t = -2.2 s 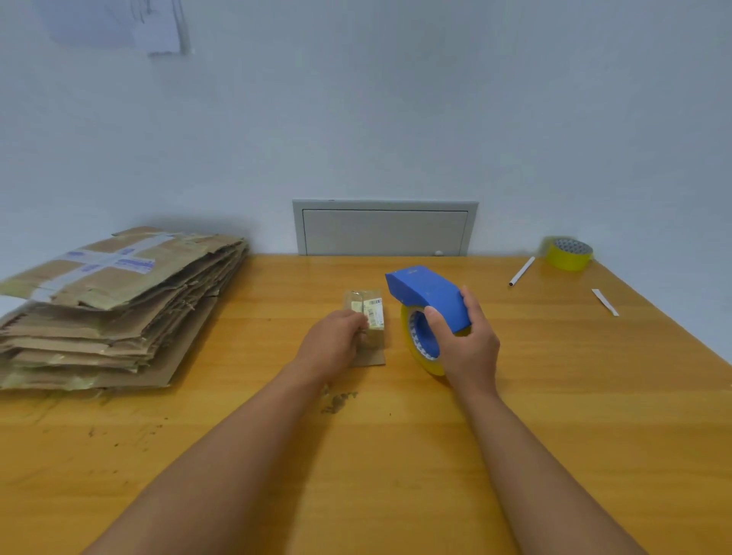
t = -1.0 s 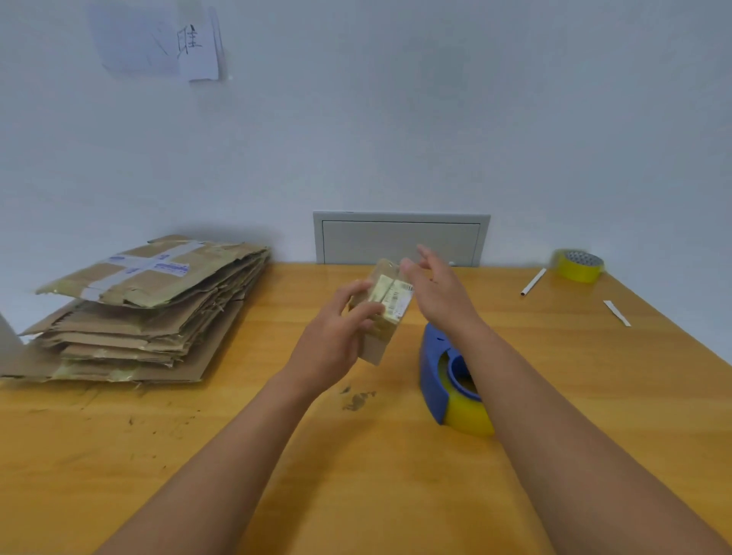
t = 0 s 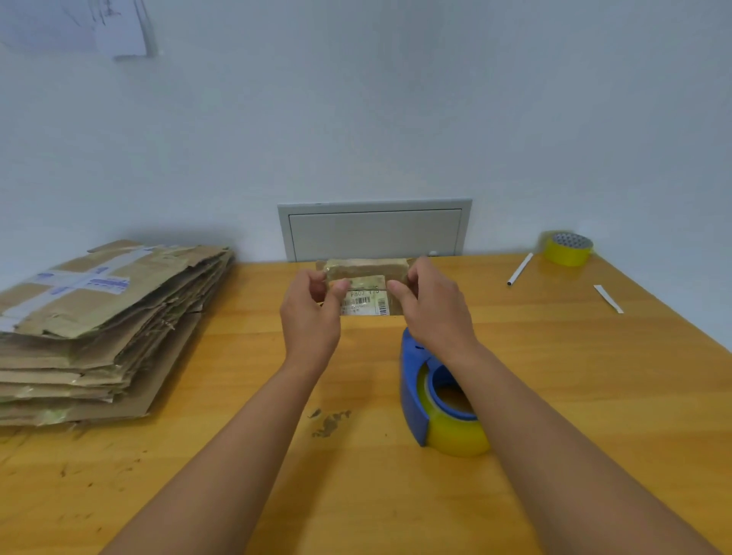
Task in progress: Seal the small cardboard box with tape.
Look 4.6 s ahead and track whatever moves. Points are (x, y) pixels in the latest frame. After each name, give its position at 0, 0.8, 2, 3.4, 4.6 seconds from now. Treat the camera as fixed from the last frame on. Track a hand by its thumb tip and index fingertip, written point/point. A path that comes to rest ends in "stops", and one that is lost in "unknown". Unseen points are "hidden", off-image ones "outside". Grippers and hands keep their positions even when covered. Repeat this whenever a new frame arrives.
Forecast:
small cardboard box: (367, 288) (402, 264) (426, 261) (438, 292) (443, 292)
left hand: (343, 279)/(330, 279) (368, 262)/(367, 266) (416, 271)/(422, 252) (429, 285)/(436, 273) (443, 283)/(436, 255)
right hand: (391, 278)/(409, 288) (430, 278)/(444, 295) (454, 271)/(461, 278) (439, 285)/(456, 285) (457, 294)/(459, 275)

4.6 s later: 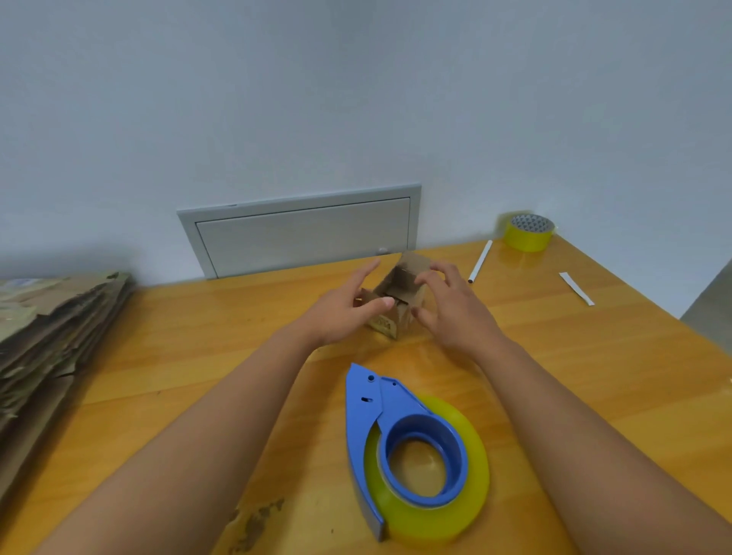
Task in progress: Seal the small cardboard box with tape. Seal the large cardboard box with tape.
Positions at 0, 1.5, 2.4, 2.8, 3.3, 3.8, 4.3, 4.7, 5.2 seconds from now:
small cardboard box: (397, 300) (427, 249) stops
large cardboard box with white tape and label: (40, 300) (40, 300) (40, 300) (36, 310) (86, 228) (246, 245) (271, 280) (276, 282) (260, 264)
left hand: (393, 299)/(382, 261) (361, 324)/(350, 302) outside outside outside outside (87, 259)/(42, 232) (3, 238)/(43, 221) outside/(23, 238)
right hand: (411, 307)/(412, 283) (392, 289)/(410, 267) outside outside outside/(22, 307) (267, 261)/(323, 205) (289, 258)/(359, 200) (252, 270)/(311, 223) (207, 282)/(272, 226)

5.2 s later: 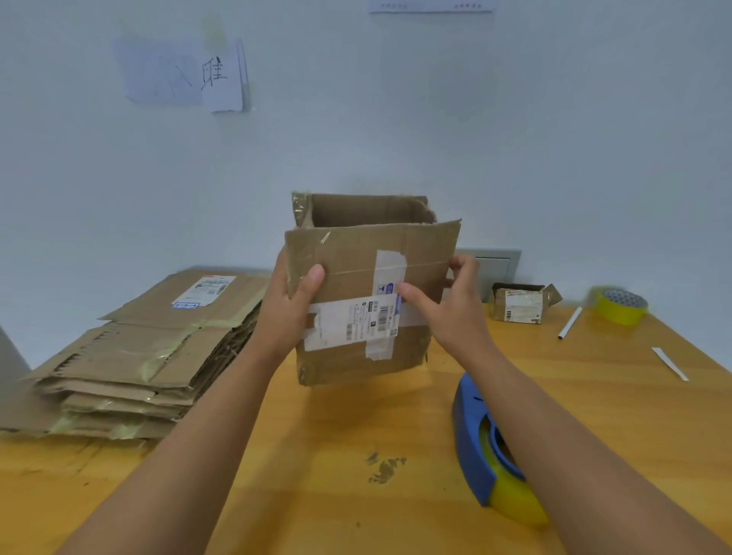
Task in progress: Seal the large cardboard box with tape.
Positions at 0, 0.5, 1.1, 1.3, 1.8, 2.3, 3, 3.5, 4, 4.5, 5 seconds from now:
blue tape dispenser with yellow tape roll: (498, 452) (498, 452) (498, 452) (498, 452) (498, 452) (498, 452) (498, 452) (498, 452) (498, 452) (498, 452) (517, 449)
large cardboard box with white tape and label: (368, 294) (366, 321) (367, 321) (368, 324) (368, 324) (372, 330) stops
left hand: (323, 268)/(314, 245) (324, 296)/(323, 281) (322, 298)/(303, 261) (327, 302)/(314, 274) (344, 310)/(327, 282) (345, 280)/(323, 227) (335, 281)/(326, 252) (363, 297)/(325, 264) (367, 303)/(337, 271) (380, 318)/(363, 272) (384, 327)/(372, 273)
right hand: (402, 287)/(441, 261) (412, 297)/(425, 269) (423, 293)/(449, 247) (423, 296)/(424, 268) (402, 296)/(421, 273) (403, 287)/(418, 253) (402, 286)/(415, 259) (397, 301)/(423, 259) (397, 301)/(408, 266) (396, 310)/(407, 269) (459, 451)/(479, 389)

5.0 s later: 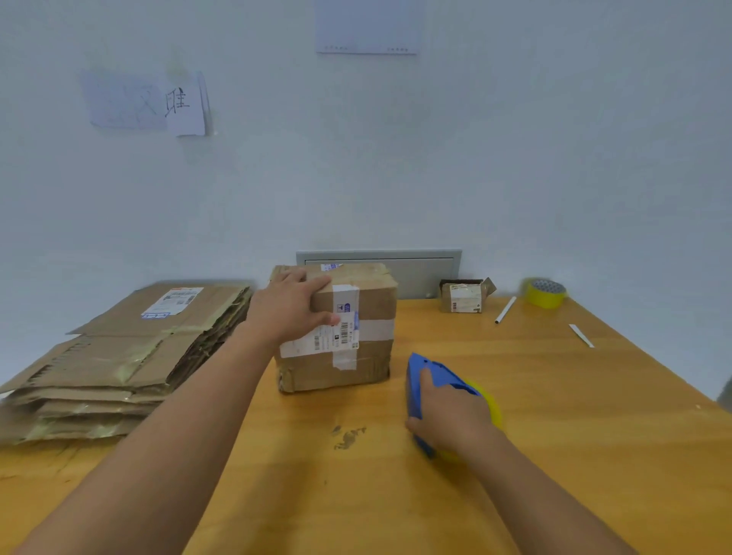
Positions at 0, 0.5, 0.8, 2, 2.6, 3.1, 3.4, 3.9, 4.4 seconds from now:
blue tape dispenser with yellow tape roll: (451, 404) (455, 366) (463, 367) (389, 249) (387, 245) (394, 238) (388, 247) stops
large cardboard box with white tape and label: (335, 327) (350, 331) (350, 345) (365, 346) stops
left hand: (340, 316)/(328, 273) (355, 307)/(335, 266) (358, 331)/(342, 287) (366, 333)/(356, 281) (368, 336)/(350, 288) (376, 325)/(367, 283) (324, 256)/(334, 264) (340, 233)/(351, 241) (345, 256)/(346, 248)
right hand: (408, 414)/(423, 363) (456, 344)/(461, 329) (474, 340)/(465, 329) (396, 234)/(397, 211) (402, 223)/(396, 203) (414, 212)/(408, 195) (407, 221)/(396, 205) (407, 222)/(394, 206) (404, 221)/(389, 206)

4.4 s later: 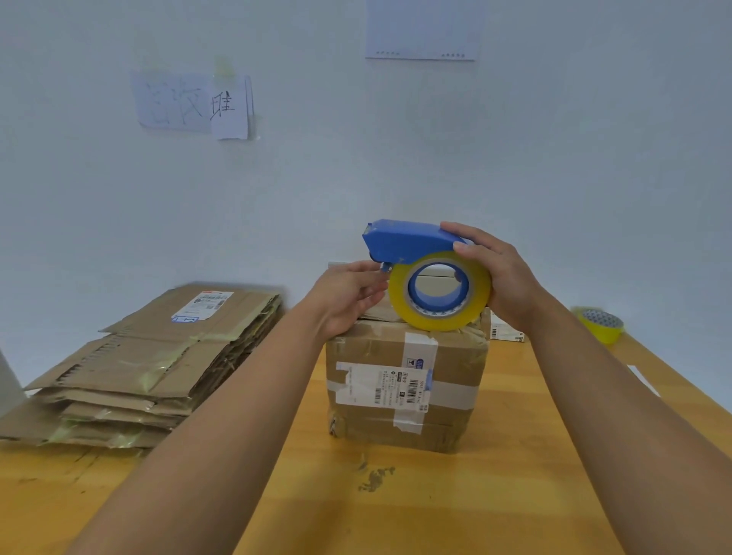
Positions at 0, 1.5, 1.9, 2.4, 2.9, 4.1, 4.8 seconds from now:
blue tape dispenser with yellow tape roll: (432, 275) (431, 278) (430, 278) (427, 279) (415, 267) (437, 286) (440, 287)
left hand: (386, 276)/(387, 267) (375, 281)/(379, 270) (373, 280)/(376, 282) (361, 280)/(365, 286) (335, 270)/(338, 269) (330, 320)/(331, 330) (373, 334)/(351, 297)
right hand: (457, 244)/(441, 226) (455, 244)/(437, 231) (452, 244)/(434, 229) (444, 242)/(436, 218) (423, 228)/(421, 209) (430, 244)/(422, 232) (432, 245)/(427, 233)

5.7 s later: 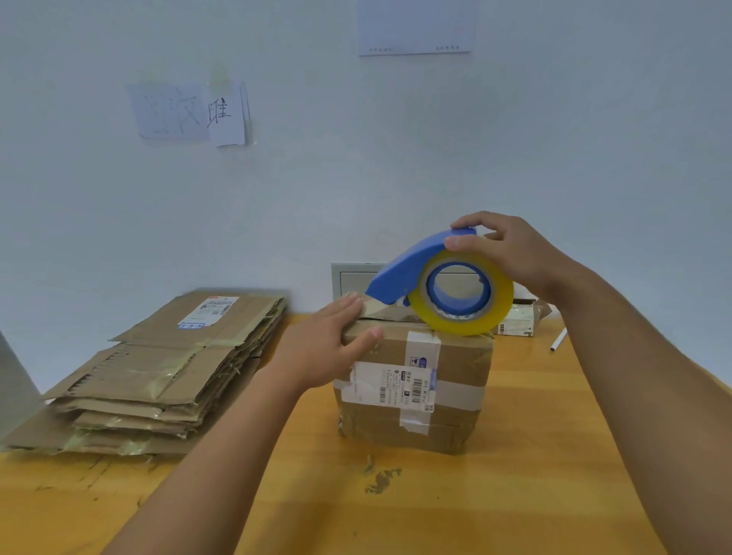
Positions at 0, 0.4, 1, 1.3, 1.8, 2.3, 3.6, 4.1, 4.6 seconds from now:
blue tape dispenser with yellow tape roll: (450, 280) (474, 283) (465, 284) (463, 284) (494, 286) (519, 300) (540, 342) (571, 367) (572, 409)
large cardboard box with white tape and label: (412, 379) (411, 380) (406, 372) (406, 374) (412, 374) (412, 372) (404, 364) (407, 359) (415, 353)
left hand: (380, 328)/(366, 292) (382, 333)/(371, 308) (384, 331)/(382, 303) (410, 350)/(393, 316) (413, 347)/(404, 303) (423, 351)/(420, 305) (478, 369)/(469, 309) (480, 357)/(470, 318) (462, 348)/(477, 317)
right hand: (449, 237)/(448, 226) (472, 235)/(468, 225) (456, 237)/(463, 227) (454, 237)/(464, 229) (489, 237)/(486, 229) (523, 253)/(516, 240) (564, 310)/(570, 291) (597, 339)/(610, 318) (581, 384)/(583, 347)

